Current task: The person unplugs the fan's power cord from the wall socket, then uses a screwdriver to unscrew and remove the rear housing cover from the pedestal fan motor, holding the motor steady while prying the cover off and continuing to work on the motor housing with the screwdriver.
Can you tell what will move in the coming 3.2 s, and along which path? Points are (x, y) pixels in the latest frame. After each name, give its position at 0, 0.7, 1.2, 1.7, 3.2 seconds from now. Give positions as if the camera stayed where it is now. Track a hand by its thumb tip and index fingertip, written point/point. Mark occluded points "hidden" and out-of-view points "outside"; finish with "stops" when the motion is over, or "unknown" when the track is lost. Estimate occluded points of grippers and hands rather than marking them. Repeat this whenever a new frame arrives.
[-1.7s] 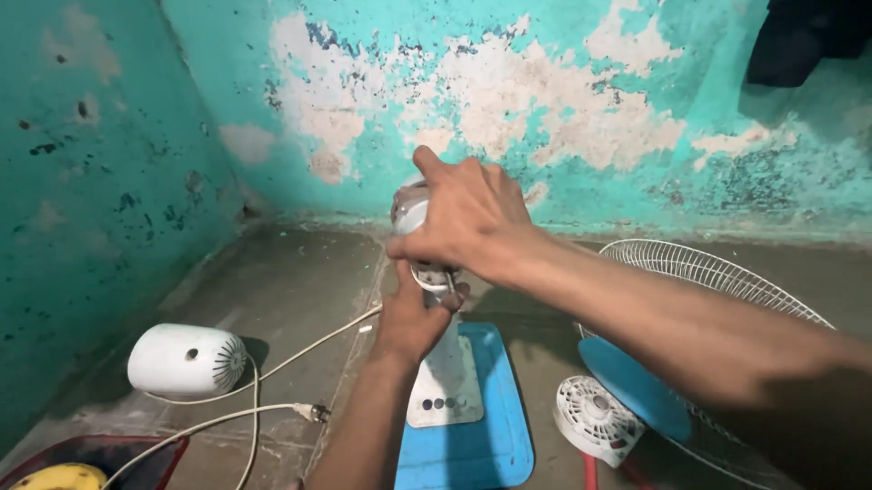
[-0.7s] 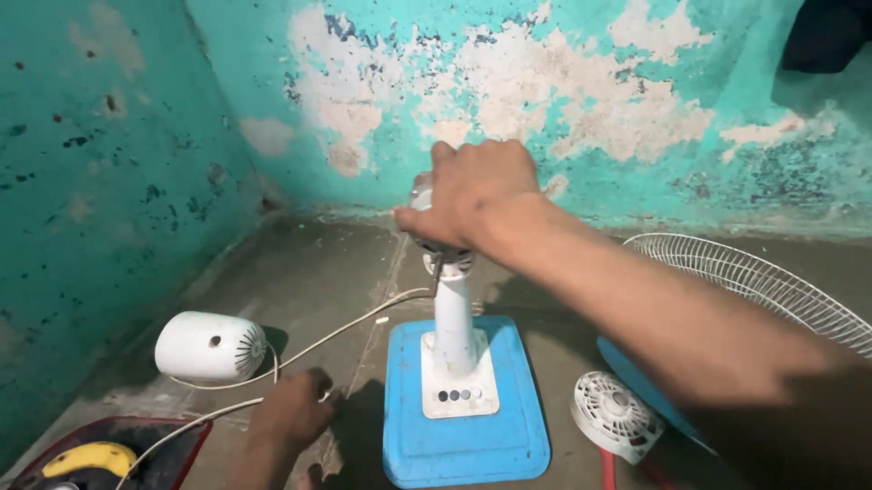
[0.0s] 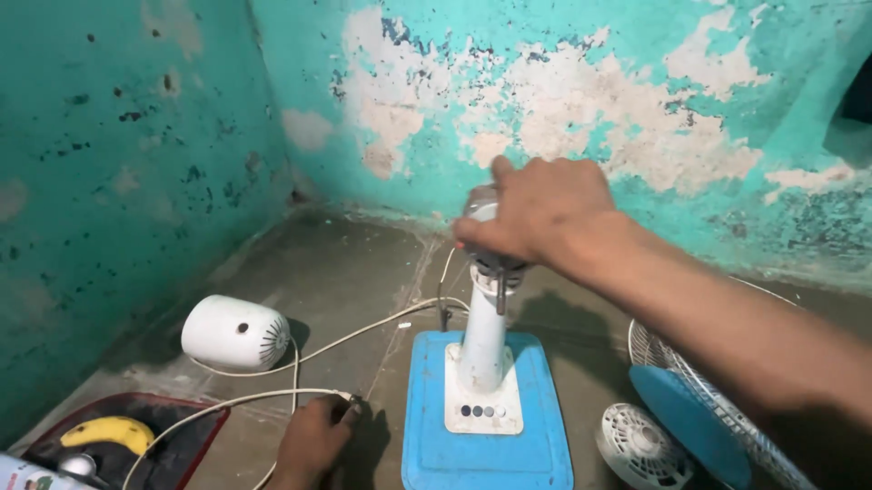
grey metal fan motor on stand: (490, 226) (502, 227) (502, 244) stops
left hand: (357, 409)/(347, 410) (349, 390)/(343, 391) (309, 395)/(302, 399) (320, 407)/(314, 405) (274, 390)/(280, 389)
right hand: (457, 237)/(503, 183) (477, 233)/(512, 179) (602, 273)/(613, 275) (609, 473)/(620, 451) (563, 484)/(559, 472)

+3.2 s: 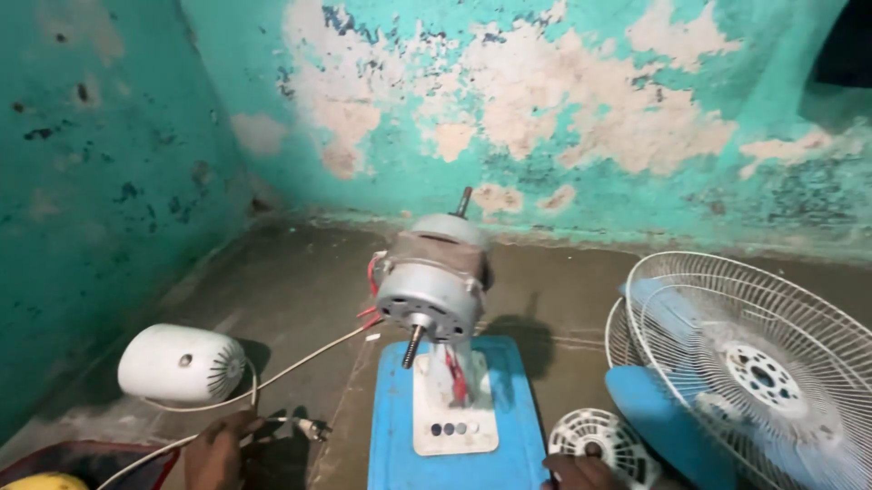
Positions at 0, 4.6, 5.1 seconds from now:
grey metal fan motor on stand: (436, 276) (448, 243) (464, 237)
round white slotted motor cover: (599, 446) hidden (627, 366)
left hand: (244, 416)/(253, 413) (490, 196)/(466, 190) (503, 185)/(488, 189)

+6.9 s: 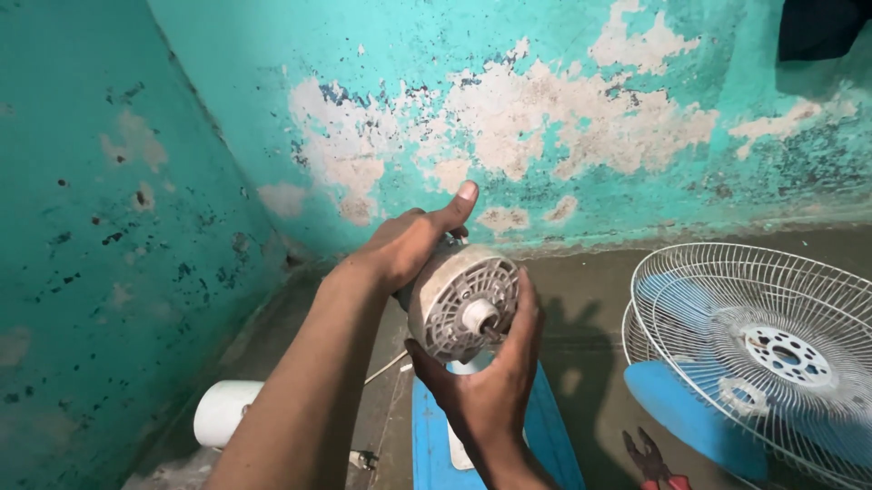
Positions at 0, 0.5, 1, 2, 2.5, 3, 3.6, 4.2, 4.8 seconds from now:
round white slotted motor cover: (466, 304) (455, 312) (447, 296) (449, 298) (433, 301) (442, 298) stops
black and orange screwdriver: hidden hidden hidden hidden hidden hidden (603, 312) (597, 323) (578, 344)
left hand: (473, 185)/(457, 239) (469, 184)/(459, 241) (468, 186)/(450, 232) (467, 281)/(454, 237) (455, 291)/(465, 239) (455, 219)/(458, 238) (443, 225)/(437, 239) (439, 228)/(437, 238) (433, 227)/(434, 239)
right hand: (412, 341)/(524, 272) (405, 353)/(512, 280) (395, 328)/(500, 263) (428, 362)/(524, 283) (592, 474)/(594, 459) (554, 443)/(566, 391) (635, 330)/(672, 289) (618, 336)/(651, 306) (598, 351)/(626, 332)

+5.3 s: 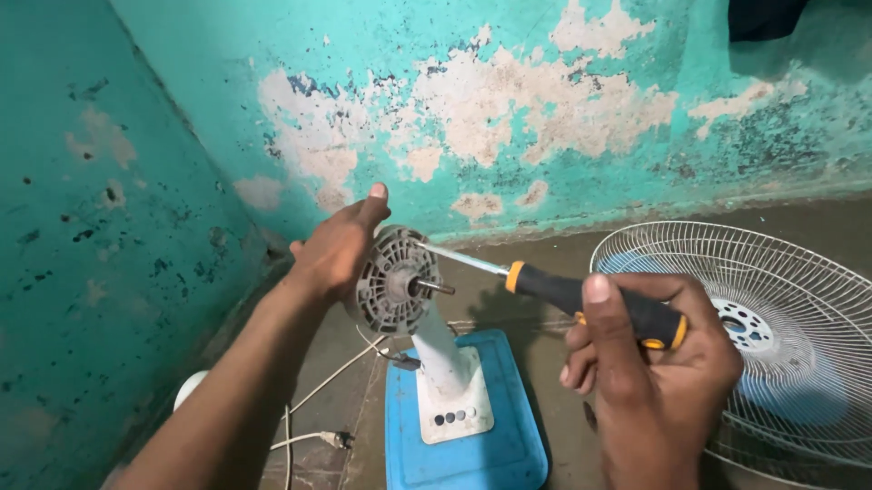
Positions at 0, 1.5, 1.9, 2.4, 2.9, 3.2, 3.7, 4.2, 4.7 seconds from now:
grey metal fan motor on stand: (368, 272) (353, 289) (353, 289) (353, 289) (353, 289) (353, 289) (353, 289) (353, 289) (388, 282)
round white slotted motor cover: (394, 280) (390, 250) stops
black and orange screwdriver: (552, 289) (561, 266) (525, 291) (536, 277) (538, 277) (512, 278) (533, 285) (556, 262) (618, 249)
left hand: (377, 194)/(378, 214) (294, 126)/(321, 154) (366, 177)/(405, 189) (387, 162)/(442, 183) (369, 156)/(423, 180) (385, 139)/(442, 174) (486, 128)/(523, 176) (495, 170)/(522, 202) (432, 238)/(338, 247)
right hand: (594, 286)/(599, 290) (635, 283)/(619, 262) (583, 313)/(568, 281) (603, 302)/(587, 274) (606, 305)/(586, 278) (561, 313)/(542, 279) (542, 337)/(554, 292) (575, 304)/(579, 269) (639, 283)/(646, 258)

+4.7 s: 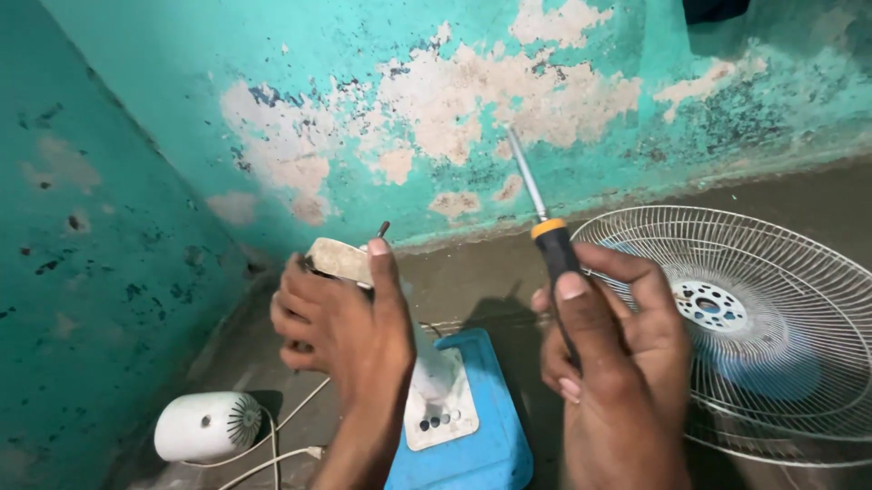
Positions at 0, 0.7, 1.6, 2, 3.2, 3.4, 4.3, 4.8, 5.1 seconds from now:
grey metal fan motor on stand: (341, 297) (345, 278) (356, 271) (354, 266) (356, 276) stops
round white slotted motor cover: (343, 261) (366, 294) (376, 287) (374, 285) (381, 287) (381, 287) (381, 285) (378, 288) (374, 292)
black and orange screwdriver: (555, 249) (488, 310) (461, 331) (462, 323) (462, 323) (461, 329) (468, 309) (474, 301) (469, 298)
left hand: (388, 249)/(297, 264) (348, 268)/(366, 235) (364, 255)/(373, 235) (360, 254)/(363, 228) (372, 256)/(365, 237) (373, 257)/(366, 238) (374, 248)/(362, 237) (369, 248)/(355, 235) (381, 248)/(351, 242)
right hand: (573, 281)/(583, 255) (505, 334)/(501, 305) (464, 359)/(468, 328) (461, 351)/(467, 317) (465, 348)/(473, 316) (465, 350)/(475, 320) (475, 329)/(507, 297) (495, 316)/(532, 276) (495, 317)/(524, 281)

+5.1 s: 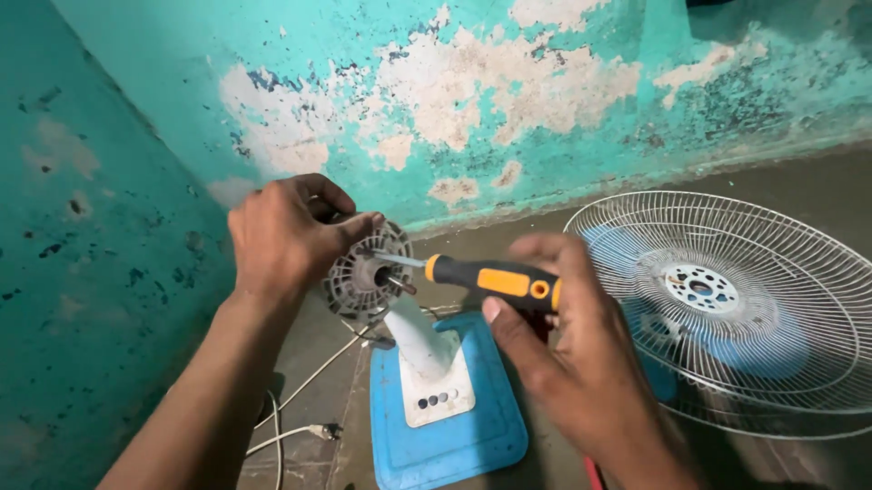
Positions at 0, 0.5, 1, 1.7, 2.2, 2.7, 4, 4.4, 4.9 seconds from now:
black and orange screwdriver: (463, 274) (457, 275) (452, 288) (456, 283) (462, 279) (474, 278) stops
left hand: (375, 225)/(345, 219) (346, 179)/(357, 210) (343, 170)/(377, 228) (340, 173)/(373, 226) (358, 174)/(379, 223) (370, 171)/(369, 211) (373, 166)/(372, 208) (371, 162)/(369, 219) (372, 162)/(364, 225)
right hand: (489, 292)/(520, 257) (480, 304)/(515, 268) (471, 313)/(506, 274) (487, 313)/(517, 279) (496, 299)/(523, 280) (511, 297)/(537, 275) (501, 304)/(529, 262) (519, 300)/(547, 287) (507, 300)/(529, 268)

